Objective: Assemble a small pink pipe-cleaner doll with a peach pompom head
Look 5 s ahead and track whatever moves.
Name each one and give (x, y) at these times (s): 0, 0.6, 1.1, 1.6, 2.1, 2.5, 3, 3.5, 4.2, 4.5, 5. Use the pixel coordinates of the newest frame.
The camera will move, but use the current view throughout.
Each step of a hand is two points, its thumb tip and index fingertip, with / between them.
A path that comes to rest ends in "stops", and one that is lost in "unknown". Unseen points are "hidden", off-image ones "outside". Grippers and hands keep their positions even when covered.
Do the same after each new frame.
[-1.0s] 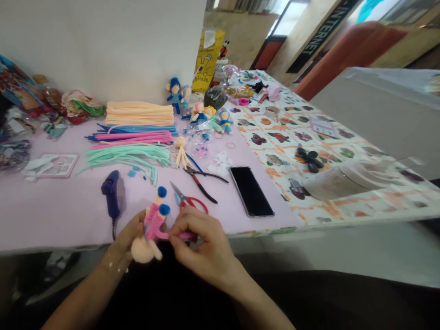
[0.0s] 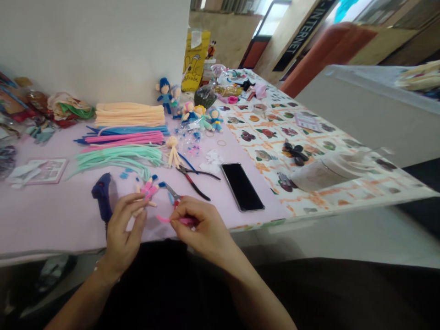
long pink pipe cleaner: (186, 221) (181, 224) (183, 220) (182, 168) (171, 156) (177, 157) (184, 164) (197, 174) (203, 178) (193, 179) (211, 180)
cutting pliers with dark red and black handles: (193, 178) (193, 178) (193, 178) (193, 178) (195, 177) (195, 177) (200, 186) (184, 216) stops
left hand: (143, 210)/(149, 198) (158, 224)/(164, 230) (155, 218)/(156, 223) (136, 201)/(137, 204) (137, 201)/(138, 203) (140, 201)/(141, 204) (141, 201)/(142, 203) (152, 205)/(152, 208) (158, 207)/(156, 211) (158, 209)/(156, 212) (159, 210)/(156, 215)
right hand: (175, 219)/(173, 227) (169, 223)/(167, 229) (171, 220)/(163, 210) (190, 196)/(189, 195) (195, 185)/(196, 178) (196, 187)/(201, 176) (205, 193)/(203, 182) (186, 224)/(181, 211) (183, 226)/(179, 209) stops

